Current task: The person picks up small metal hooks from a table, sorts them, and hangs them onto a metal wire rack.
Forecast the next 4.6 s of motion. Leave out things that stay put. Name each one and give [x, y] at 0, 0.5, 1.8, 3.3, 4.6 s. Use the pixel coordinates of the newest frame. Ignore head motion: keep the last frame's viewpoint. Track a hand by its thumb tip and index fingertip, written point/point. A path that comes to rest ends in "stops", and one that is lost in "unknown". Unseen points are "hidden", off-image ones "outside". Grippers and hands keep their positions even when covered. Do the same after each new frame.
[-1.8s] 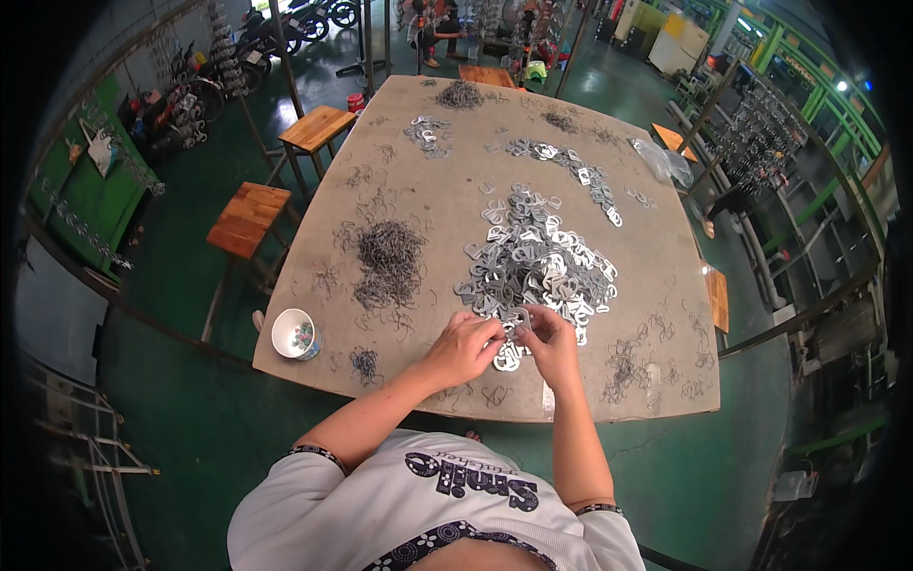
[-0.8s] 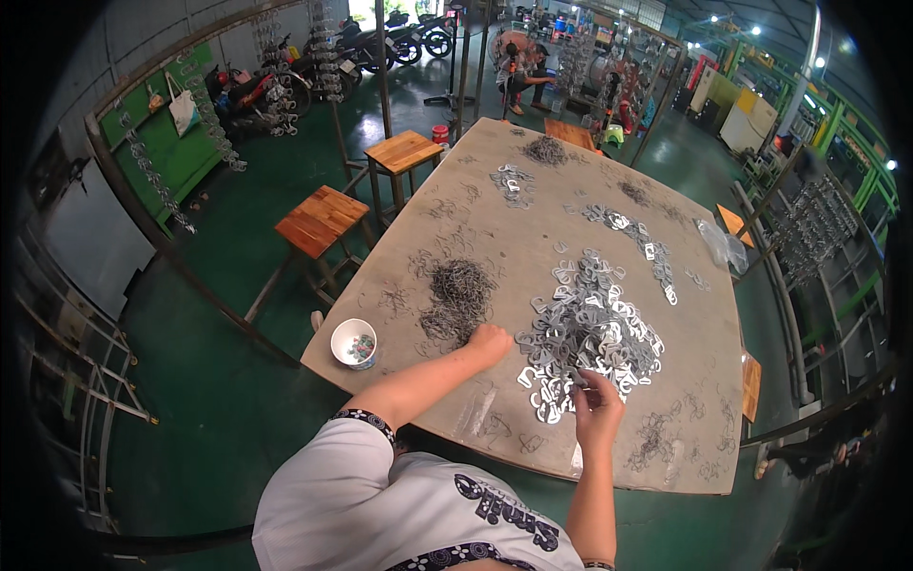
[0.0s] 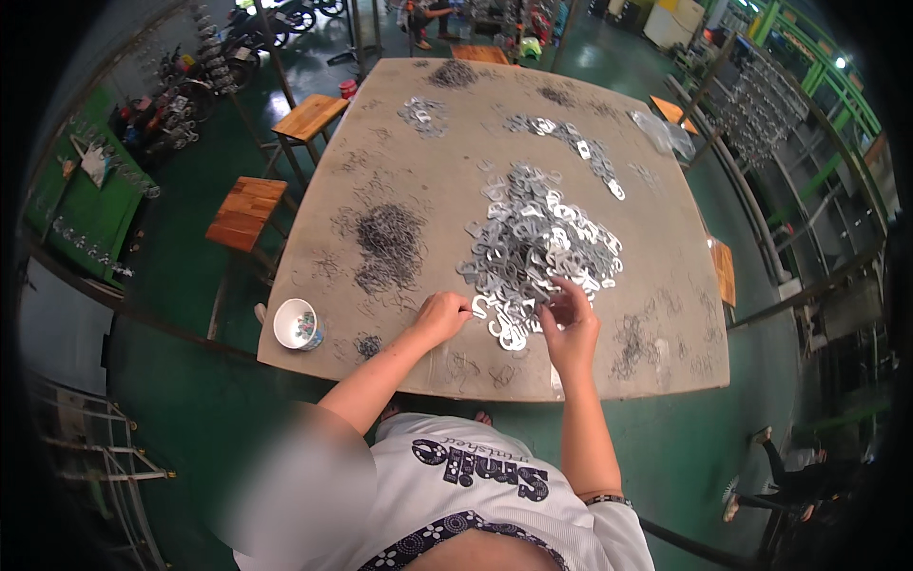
bunch of metal hooks and wire clips: [549, 301] [597, 324] [523, 317] [553, 301] [516, 303]
left hand: [469, 316]/[467, 312] [528, 370]/[524, 367] [518, 320]/[525, 316] [429, 307]/[429, 304] [508, 305]/[506, 297]
right hand: [541, 307]/[553, 281] [594, 328]/[610, 303] [541, 315]/[544, 301] [558, 308]/[561, 303] [518, 315]/[532, 283]

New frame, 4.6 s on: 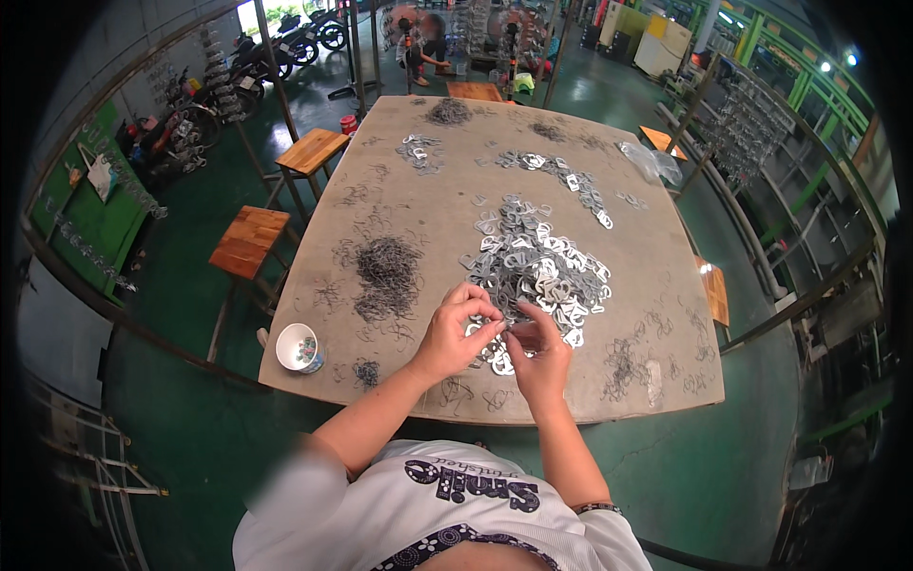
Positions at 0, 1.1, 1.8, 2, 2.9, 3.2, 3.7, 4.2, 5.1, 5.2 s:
bunch of metal hooks and wire clips: [505, 325] [498, 342] [545, 368] [560, 408] [511, 451] [507, 454] [503, 437] [515, 435] [528, 446] [518, 443]
left hand: [497, 327]/[495, 320] [489, 343]/[491, 337] [468, 344]/[472, 331] [391, 313]/[388, 303] [422, 341]/[436, 335] [433, 325]/[437, 323] [485, 346]/[483, 345] [510, 437]/[512, 434] [514, 448]/[519, 445] [507, 445]/[513, 442]
right hand: [508, 337]/[520, 307] [527, 338]/[535, 335] [556, 378]/[569, 372] [573, 414]/[586, 407] [529, 462]/[534, 456] [517, 460]/[523, 455] [512, 450]/[518, 444] [515, 443]/[523, 436] [531, 364]/[543, 350] [521, 353]/[533, 338]

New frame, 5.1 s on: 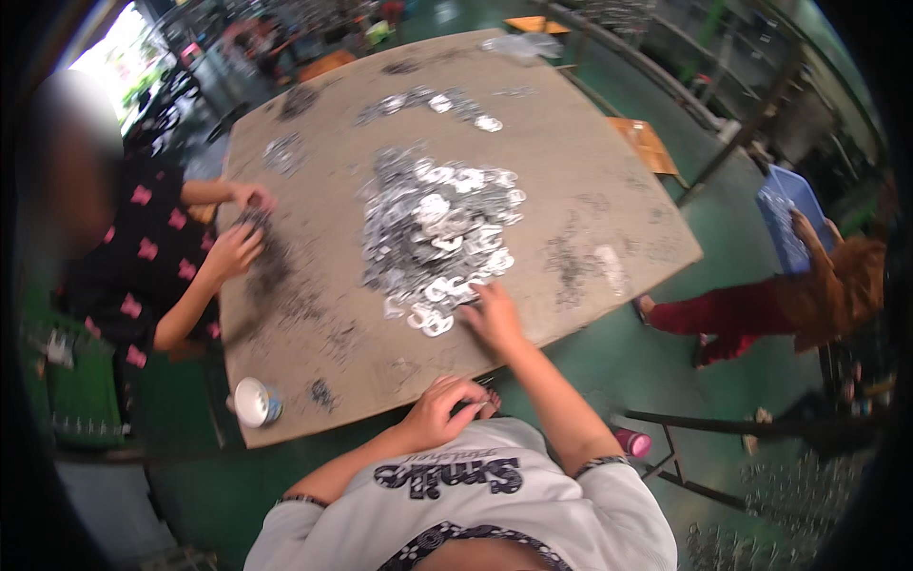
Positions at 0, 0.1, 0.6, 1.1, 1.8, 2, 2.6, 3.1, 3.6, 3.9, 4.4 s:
bunch of metal hooks and wire clips: [488, 401] [477, 402] [476, 403] [469, 385] [466, 391] [461, 396] [461, 397] [464, 391] [462, 393] [465, 411] [456, 416]
flat silver metal hook: hidden hidden [470, 292] [466, 364] hidden hidden hidden hidden hidden hidden hidden
left hand: [475, 409]/[477, 406] [468, 408]/[471, 403] [468, 410]/[470, 405] [468, 395]/[465, 387] [376, 341]/[377, 337] [340, 306]/[339, 305] [341, 293]/[342, 294] [413, 352]/[411, 347] [458, 398]/[454, 394] [459, 417]/[456, 414] [461, 421]/[456, 417]
right hand: [465, 308]/[471, 289] [452, 301]/[457, 280] [470, 299]/[469, 287] [481, 368]/[482, 356] [483, 394]/[482, 386] [481, 398]/[479, 390] [475, 400]/[470, 390] [478, 395]/[476, 371] [468, 401]/[466, 374] [469, 347]/[467, 324] [472, 304]/[471, 290]

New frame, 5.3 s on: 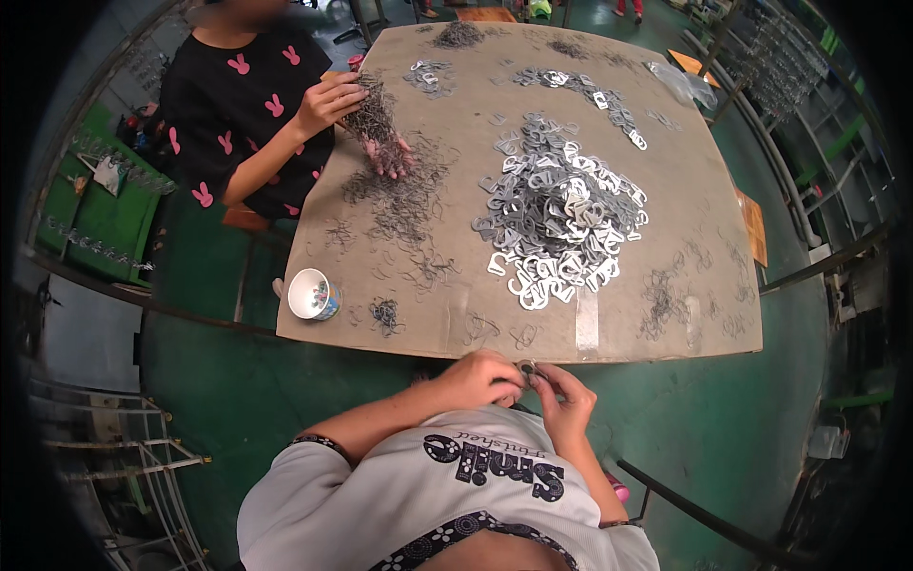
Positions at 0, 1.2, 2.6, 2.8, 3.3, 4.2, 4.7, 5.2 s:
bunch of metal hooks and wire clips: [525, 375] [522, 378] [522, 389] [521, 385] [537, 371] [548, 378] [553, 374] [548, 386]
flat silver metal hook: hidden hidden hidden [565, 282] [536, 349] hidden hidden hidden
left hand: [512, 388]/[514, 381] [460, 279]/[460, 276] [517, 391]/[520, 388] [517, 389]/[519, 387] [524, 376]/[526, 372] [457, 224]/[454, 226] [525, 331]/[525, 327] [543, 383]/[546, 378]
right hand: [537, 377]/[541, 366] [533, 384]/[539, 363] [544, 287]/[554, 279] [558, 294]/[564, 284] [549, 360]/[555, 345] [562, 387]/[569, 372] [558, 386]/[574, 365] [551, 395]/[572, 368]

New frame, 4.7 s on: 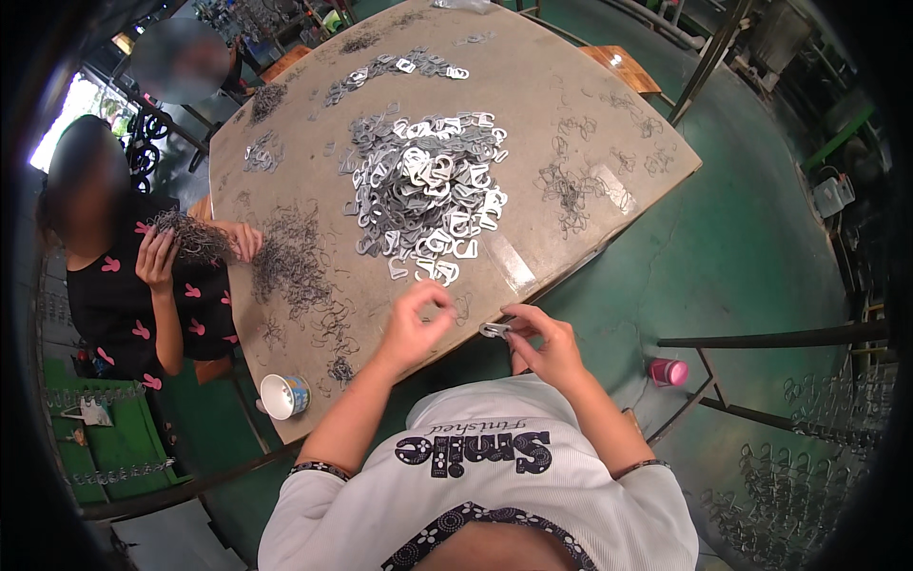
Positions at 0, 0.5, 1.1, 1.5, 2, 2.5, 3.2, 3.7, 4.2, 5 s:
bunch of metal hooks and wire clips: [495, 330] [497, 343] [490, 365] [491, 359] [478, 321] [476, 311] [478, 333] [479, 337] [476, 343] [489, 339]
flat silver metal hook: hidden hidden [476, 245] [472, 248] [473, 314] [471, 304] hidden hidden hidden hidden
left hand: [445, 311]/[443, 307] [489, 344]/[488, 339] [489, 370]/[489, 366] [496, 364]/[495, 357] [489, 342]/[482, 338] [485, 334]/[475, 332] [355, 301]/[341, 292] [325, 293]/[327, 285] [351, 293]/[357, 288] [387, 298]/[384, 299]
right hand: [510, 337]/[506, 310] [508, 348]/[506, 314] [475, 252]/[473, 240] [480, 250]/[477, 245] [487, 312]/[481, 305] [489, 308]/[480, 298] [498, 330]/[488, 320] [496, 332]/[487, 322] [492, 339]/[482, 330] [507, 342]/[495, 329]

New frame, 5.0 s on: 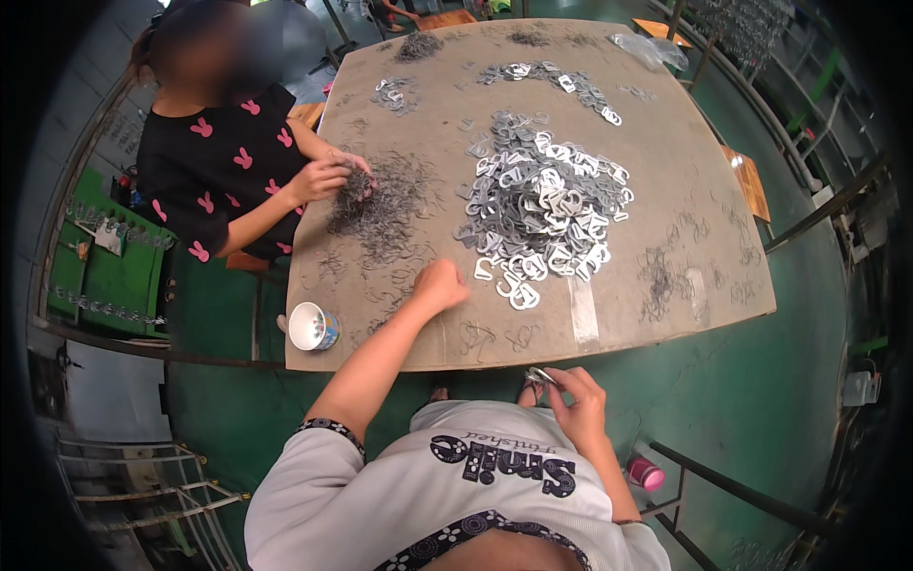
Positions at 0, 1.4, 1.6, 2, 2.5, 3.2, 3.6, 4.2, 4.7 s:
bunch of metal hooks and wire clips: [539, 377] [537, 368] [531, 370] [525, 379] [515, 378] [525, 376] [530, 355] [527, 367] [528, 378]
flat silver metal hook: hidden hidden hidden [527, 297] [537, 303] [560, 308] [528, 344] hidden hidden
left hand: [459, 289]/[455, 288] [530, 369]/[522, 362] [529, 360]/[521, 356] [520, 377]/[515, 374] [508, 378]/[506, 376] [521, 374]/[520, 370] [530, 370]/[525, 363] [433, 311]/[434, 306] [432, 271]/[435, 265]
right hand: [552, 387]/[550, 371] [539, 380]/[549, 356] [535, 383]/[547, 361] [538, 328]/[543, 308] [538, 302]/[548, 294] [562, 313]/[561, 304] [547, 355]/[544, 341] [552, 377]/[547, 361] [551, 386]/[544, 370]

